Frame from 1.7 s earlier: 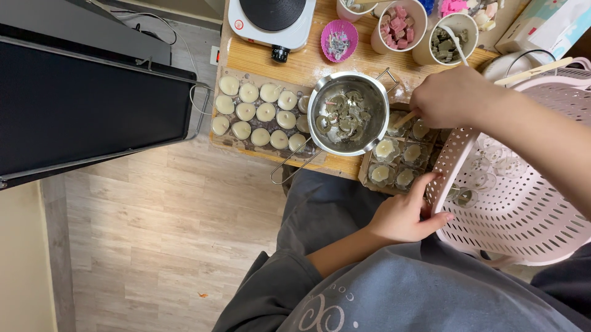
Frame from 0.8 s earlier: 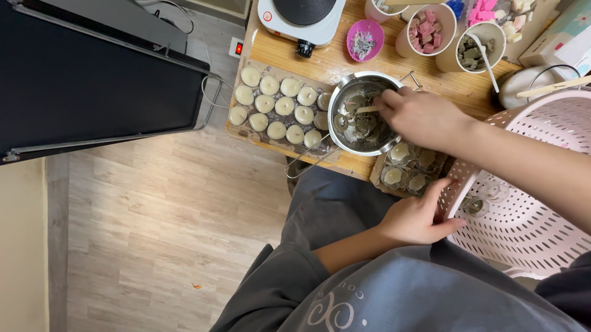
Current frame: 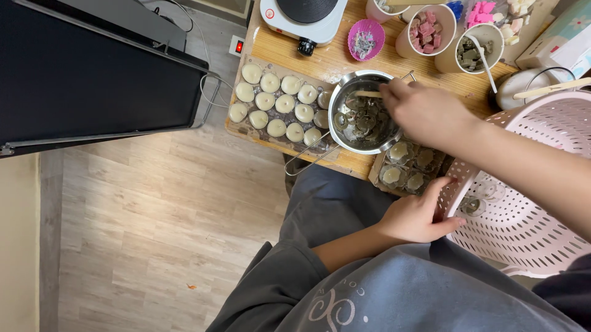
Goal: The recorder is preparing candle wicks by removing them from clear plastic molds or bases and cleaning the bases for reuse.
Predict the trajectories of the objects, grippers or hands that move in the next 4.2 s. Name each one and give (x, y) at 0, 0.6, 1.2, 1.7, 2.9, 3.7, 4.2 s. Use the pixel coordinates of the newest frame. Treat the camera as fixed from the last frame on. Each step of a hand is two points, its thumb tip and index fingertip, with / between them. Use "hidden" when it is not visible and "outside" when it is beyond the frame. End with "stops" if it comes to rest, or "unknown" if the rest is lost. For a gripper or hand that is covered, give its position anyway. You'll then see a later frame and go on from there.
wooden craft stick: (368, 94) (363, 99) (378, 106) (431, 105) (421, 119) (425, 120) (540, 131)
left hand: (461, 225)/(448, 177) (462, 222)/(446, 173) (462, 222)/(448, 174) (461, 221)/(447, 175) (458, 222)/(446, 176) (457, 223)/(445, 176) (436, 218)/(436, 172)
right hand: (405, 112)/(385, 87) (398, 120)/(380, 94) (405, 115)/(392, 106) (458, 102)/(460, 96) (454, 116)/(451, 115) (458, 117)/(458, 117) (566, 152)/(564, 155)

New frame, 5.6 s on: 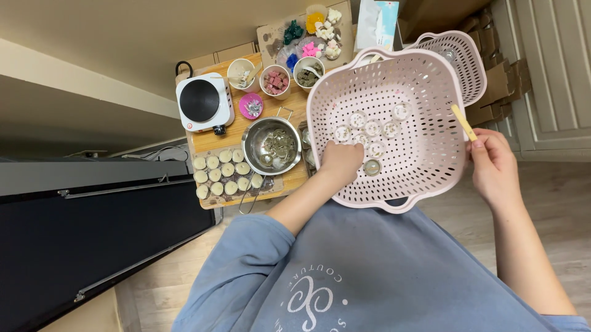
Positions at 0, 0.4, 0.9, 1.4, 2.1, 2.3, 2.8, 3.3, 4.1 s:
wooden craft stick: (464, 123) (470, 116) (336, 130) (292, 148) (279, 153) (277, 154) (279, 157) (280, 156) (278, 149)
large pink perforated basket: (388, 129) (386, 131) (397, 122) stops
clear tealight cup with gray wax: hidden (366, 154) (322, 148) (268, 147) (277, 148) (276, 148) (278, 151) (278, 150) hidden
left hand: (349, 169)/(353, 156) (366, 170)/(367, 145) (331, 163)/(321, 134) (284, 157)/(277, 135) (283, 152)/(283, 144) (276, 155)/(281, 149) (279, 157)/(283, 151) (274, 160)/(283, 153) (285, 154)/(280, 139)
right hand: (477, 141)/(469, 149) (473, 137)/(464, 145) (357, 143)/(352, 156) (310, 156)/(308, 153) (287, 159)/(292, 159) (284, 160)/(289, 161) (285, 162)/(288, 163) (286, 161)/(287, 165) (285, 152)/(280, 160)

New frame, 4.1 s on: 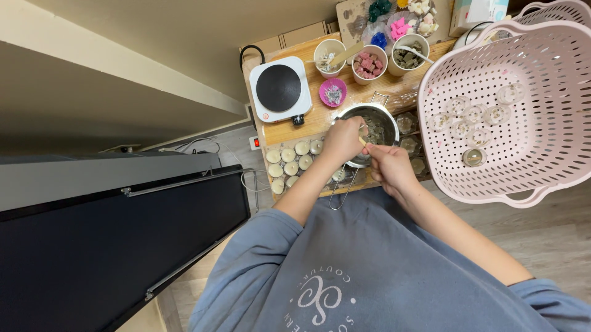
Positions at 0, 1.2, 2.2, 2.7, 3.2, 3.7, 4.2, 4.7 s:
clear tealight cup with gray wax: hidden (360, 136) (359, 136) (359, 135) (360, 134) (357, 132) (353, 129) (350, 126)
left hand: (368, 148)/(362, 133) (360, 147)/(365, 138) (359, 150)/(361, 140) (365, 149)/(362, 134) (359, 147)/(361, 137) (368, 144)/(366, 132) (347, 140)/(347, 125) (353, 141)/(359, 120)
right hand: (370, 146)/(366, 155) (371, 148)/(369, 151) (366, 146)/(362, 155) (364, 144)/(362, 156) (364, 145)/(361, 151) (367, 139)/(369, 152) (364, 136)/(364, 151) (380, 148)/(380, 150)

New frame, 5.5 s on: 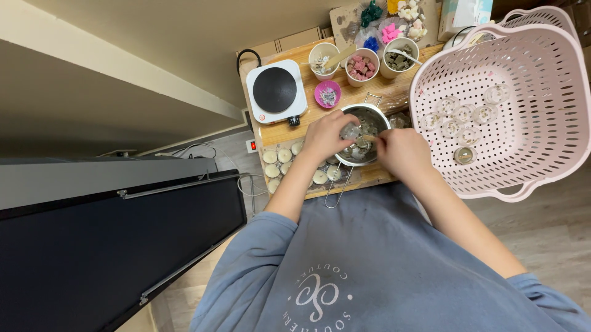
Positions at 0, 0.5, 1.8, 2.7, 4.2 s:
wooden craft stick: (369, 138) (381, 129) (537, 91) (503, 96) (482, 125)
large pink perforated basket: (499, 113) (499, 113) (483, 110) (500, 106) (500, 106)
clear tealight cup with gray wax: (350, 132) (357, 127) (462, 84) stops
clear tealight cup with gray wax: (464, 156) (464, 156) (469, 153) (482, 130) (471, 121)
left hand: (354, 141)/(356, 123) (368, 137)/(362, 116) (456, 147)/(469, 144) (469, 145)/(478, 116) (441, 135)/(459, 123)
right hand: (377, 141)/(382, 143) (392, 138)/(402, 144) (552, 104)/(541, 117) (518, 110)/(503, 127) (502, 132)/(499, 124)

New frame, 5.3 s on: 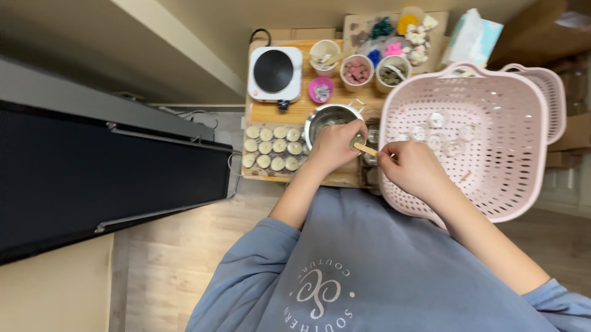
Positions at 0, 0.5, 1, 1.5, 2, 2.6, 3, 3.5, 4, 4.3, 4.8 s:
wooden craft stick: (367, 149) (331, 147) (330, 142) (331, 144) (329, 147) (328, 145) (328, 142) (329, 140) (336, 138) (331, 134) (327, 140)
clear tealight cup with gray wax: (357, 141) (329, 139) (327, 137) (328, 133) (329, 134) (330, 136) (329, 135) (327, 132) (325, 129) (323, 127) (327, 133)
left hand: (362, 146)/(363, 135) (329, 143)/(333, 133) (327, 142)/(331, 132) (325, 136)/(331, 126) (325, 138)/(331, 132) (329, 140)/(332, 132) (327, 143)/(332, 135) (331, 142)/(330, 134) (317, 132)/(318, 119) (327, 139)/(325, 122) (329, 132)/(329, 124)
right hand: (380, 156)/(382, 160) (339, 151)/(339, 161) (337, 146)/(333, 157) (337, 147)/(344, 170) (335, 150)/(336, 163) (333, 148)/(332, 161) (335, 146)/(333, 160) (335, 140)/(333, 154) (339, 145)/(344, 153) (336, 141)/(331, 151) (331, 149)/(328, 153)

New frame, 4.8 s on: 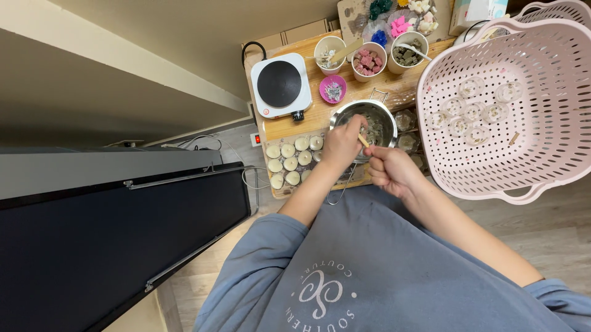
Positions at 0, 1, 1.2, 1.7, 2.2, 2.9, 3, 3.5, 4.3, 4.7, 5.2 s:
wooden craft stick: (364, 142) (363, 147) (362, 148) (361, 148) (361, 148) (365, 138) (366, 136) (375, 137) (380, 140) (374, 129) (371, 133)
left hand: (363, 133)/(362, 125) (364, 141)/(361, 132) (368, 146)/(363, 135) (366, 144)/(361, 132) (365, 148)/(359, 135) (340, 133)/(339, 122) (338, 131)/(338, 121) (359, 138)/(357, 118) (357, 135)/(361, 116) (368, 142)/(373, 125) (361, 146)/(371, 131)
right hand: (370, 149)/(369, 155) (368, 152)/(369, 162) (368, 154)/(369, 164) (367, 154)/(368, 162) (367, 151)/(366, 162) (375, 152)/(378, 151) (378, 156)/(379, 148) (383, 148)/(384, 146) (389, 145)/(390, 145) (383, 137)/(385, 138) (386, 143)/(385, 139)

